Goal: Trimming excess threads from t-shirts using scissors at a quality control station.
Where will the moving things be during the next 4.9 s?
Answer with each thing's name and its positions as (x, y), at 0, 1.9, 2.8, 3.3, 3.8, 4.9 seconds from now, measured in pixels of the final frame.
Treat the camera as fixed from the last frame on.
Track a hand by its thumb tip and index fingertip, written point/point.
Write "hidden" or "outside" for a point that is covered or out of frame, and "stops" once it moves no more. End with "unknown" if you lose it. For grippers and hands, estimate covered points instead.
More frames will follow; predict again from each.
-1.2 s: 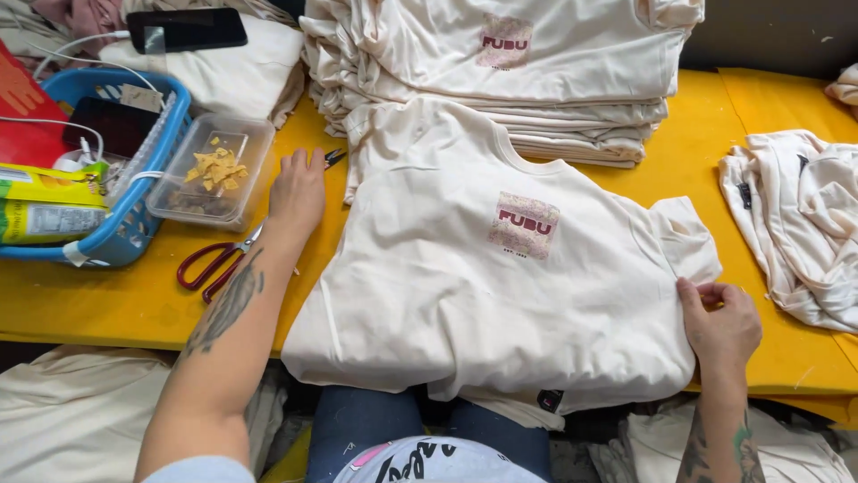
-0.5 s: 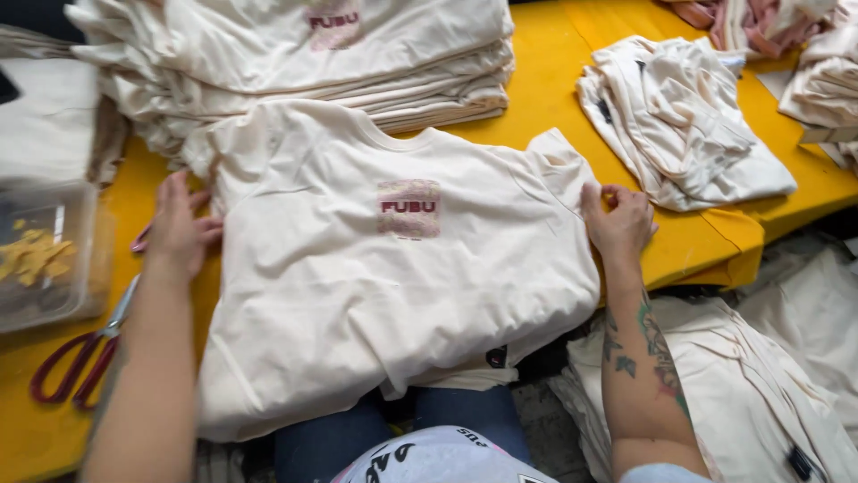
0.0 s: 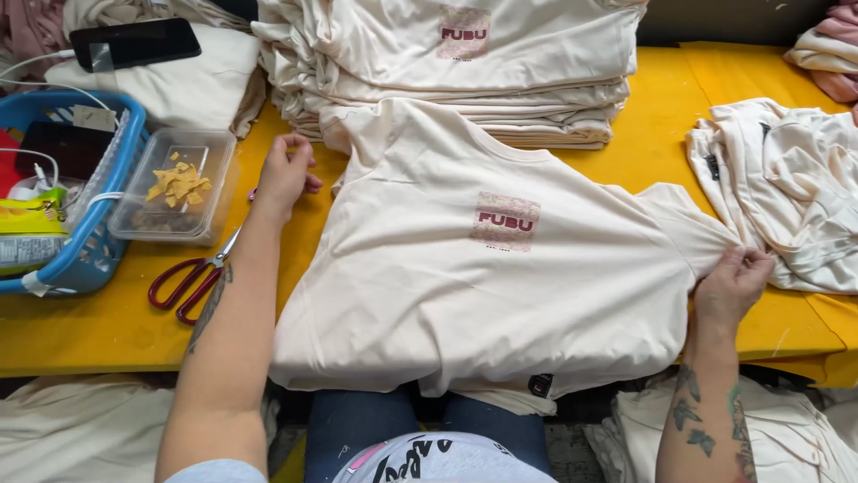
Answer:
cream FUBU t-shirt: (489, 262) (509, 259) (499, 257) (513, 312) (640, 305) (473, 295)
left hand: (304, 145)/(305, 146) (273, 61)/(256, 30) (321, 194)/(358, 209) (180, 179)/(249, 186) (363, 202)/(411, 209) (303, 236)/(326, 230)
right hand: (744, 247)/(744, 256) (760, 222)/(762, 212) (715, 262)/(681, 266) outside outside (635, 261)/(646, 233)

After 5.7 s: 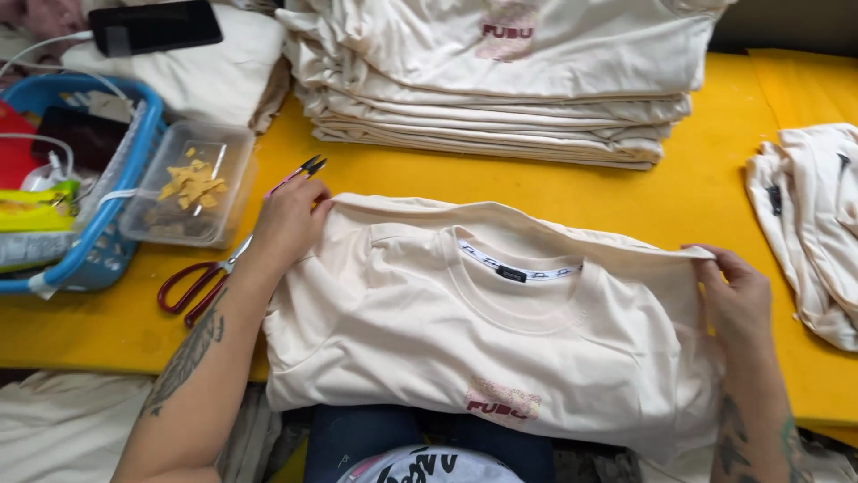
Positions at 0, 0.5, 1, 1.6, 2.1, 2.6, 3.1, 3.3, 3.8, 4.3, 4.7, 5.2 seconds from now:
left hand: (331, 200)/(325, 200) (256, 161)/(315, 189) (252, 180)/(316, 201) (328, 211)/(336, 210) (262, 152)/(328, 177) (333, 137)/(347, 145) (341, 203)/(343, 191) (336, 247)/(343, 221) (335, 248)/(340, 220) (337, 242)/(338, 205) (335, 238)/(335, 210) (341, 224)/(340, 202)
right hand: (702, 253)/(694, 245) (696, 241)/(691, 252) (699, 244)/(696, 253) (724, 242)/(718, 249) (745, 236)/(733, 238) (737, 217)/(732, 218) (696, 264)/(710, 258) (702, 300)/(698, 287) (726, 288)/(723, 279) (759, 304)/(743, 297) (764, 316)/(752, 311) (747, 306)/(726, 273)

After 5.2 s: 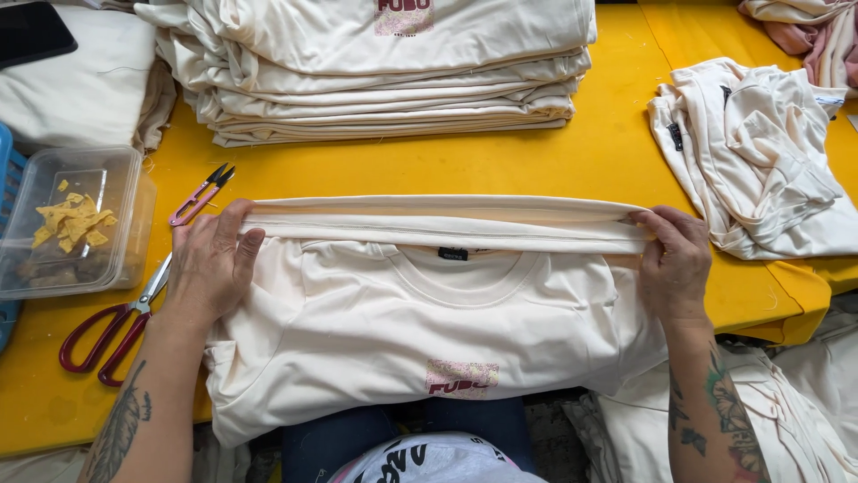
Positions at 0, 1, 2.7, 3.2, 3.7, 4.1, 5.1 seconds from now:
cream FUBU t-shirt: (436, 315) (431, 312) hidden (339, 159) (462, 151) (449, 179) (446, 166)
clear plastic container with chips: (72, 223) (72, 223) (72, 223) (72, 223) (72, 223) (46, 220) (65, 209)
left hand: (256, 233)/(253, 208) (209, 263)/(191, 227) unknown
right hand: (662, 237)/(639, 211) (550, 193)/(547, 175) unknown

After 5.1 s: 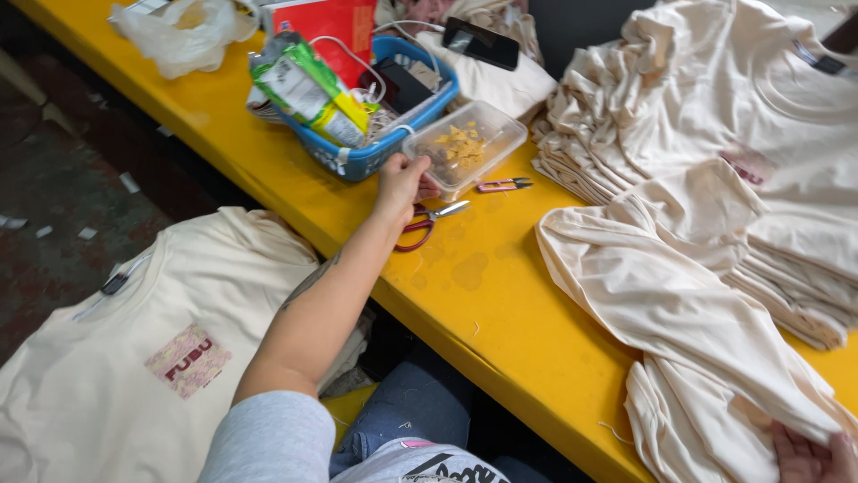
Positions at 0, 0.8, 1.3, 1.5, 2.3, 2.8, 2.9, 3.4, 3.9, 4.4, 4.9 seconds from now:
cream FUBU t-shirt: (697, 309) (693, 315) (691, 321) (696, 319) (700, 316) (695, 326) (691, 323) (720, 319) (718, 317) (698, 320) (701, 321)
red-handled scissors: (425, 221) (425, 221) (425, 221) (425, 221) (425, 221) (425, 221) (425, 221) (425, 221) (425, 221) (432, 225) (471, 244)
green and yellow snack bag: (311, 91) (311, 91) (311, 91) (311, 91) (388, 96) stops
left hand: (428, 156)/(422, 163) (422, 156)/(417, 159) (377, 93)/(362, 89) (323, 65)/(263, 23) (435, 135)/(445, 88) (438, 214)/(431, 194) (422, 233)/(422, 211) (585, 234)/(591, 226) (543, 249)/(556, 234) (417, 246)/(420, 218) (474, 266)/(470, 246)
right hand: (845, 421)/(826, 405) (847, 421)/(830, 404) (854, 430)/(835, 409) (854, 430)/(832, 407) outside/(846, 409) outside/(839, 409) (854, 434)/(834, 410) (833, 421)/(803, 404) (839, 425)/(815, 408) (793, 399)/(771, 375) (703, 374)/(703, 364)

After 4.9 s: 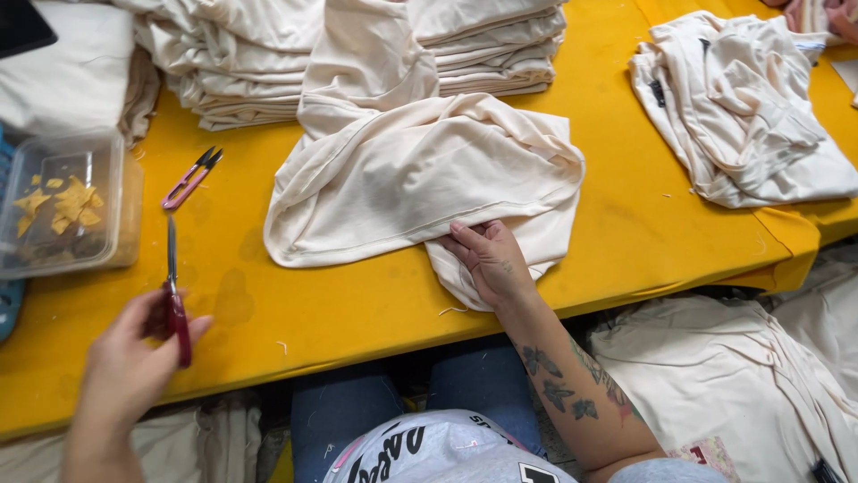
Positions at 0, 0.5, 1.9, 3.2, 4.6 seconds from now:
red-handled scissors: (176, 306) (278, 255) (390, 244) (388, 237) (400, 230)
left hand: (202, 320)/(184, 303) (270, 288)/(269, 239) (367, 262)/(385, 221) (367, 256)/(380, 224) (379, 246)/(394, 216)
right hand: (453, 225)/(453, 212) (453, 226)/(460, 208) (444, 236)/(454, 224) (458, 222)/(467, 213) (479, 215)/(487, 202)

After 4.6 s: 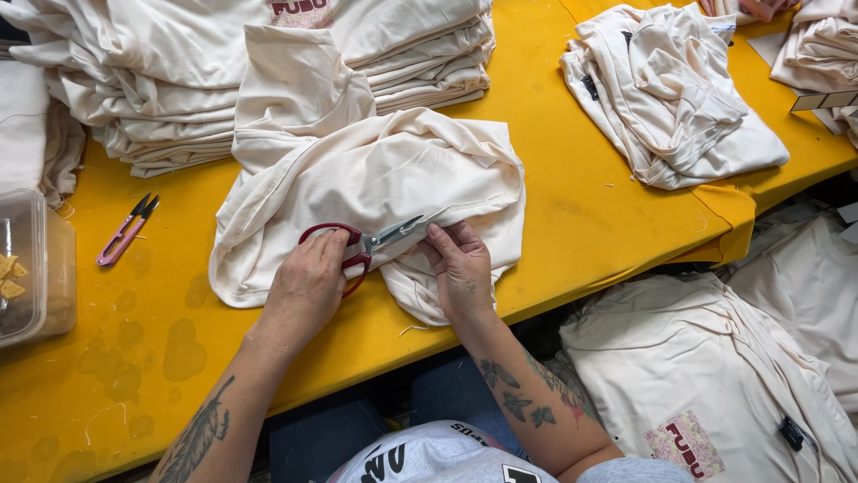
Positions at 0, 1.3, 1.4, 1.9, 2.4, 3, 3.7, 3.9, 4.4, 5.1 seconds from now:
red-handled scissors: (355, 250) (370, 245) stops
left hand: (336, 268)/(347, 236) (348, 266)/(359, 236) (347, 267)/(359, 235) (350, 265)/(361, 227) (351, 263)/(360, 225) (346, 265)/(355, 228) (354, 263)/(363, 229) stops
right hand: (430, 225)/(436, 212) (446, 214)/(449, 198) (442, 214)/(450, 198) (430, 223)/(442, 206) (436, 221)/(445, 205) (438, 220)/(447, 204) (434, 221)/(446, 203) (433, 223)/(444, 206) stops

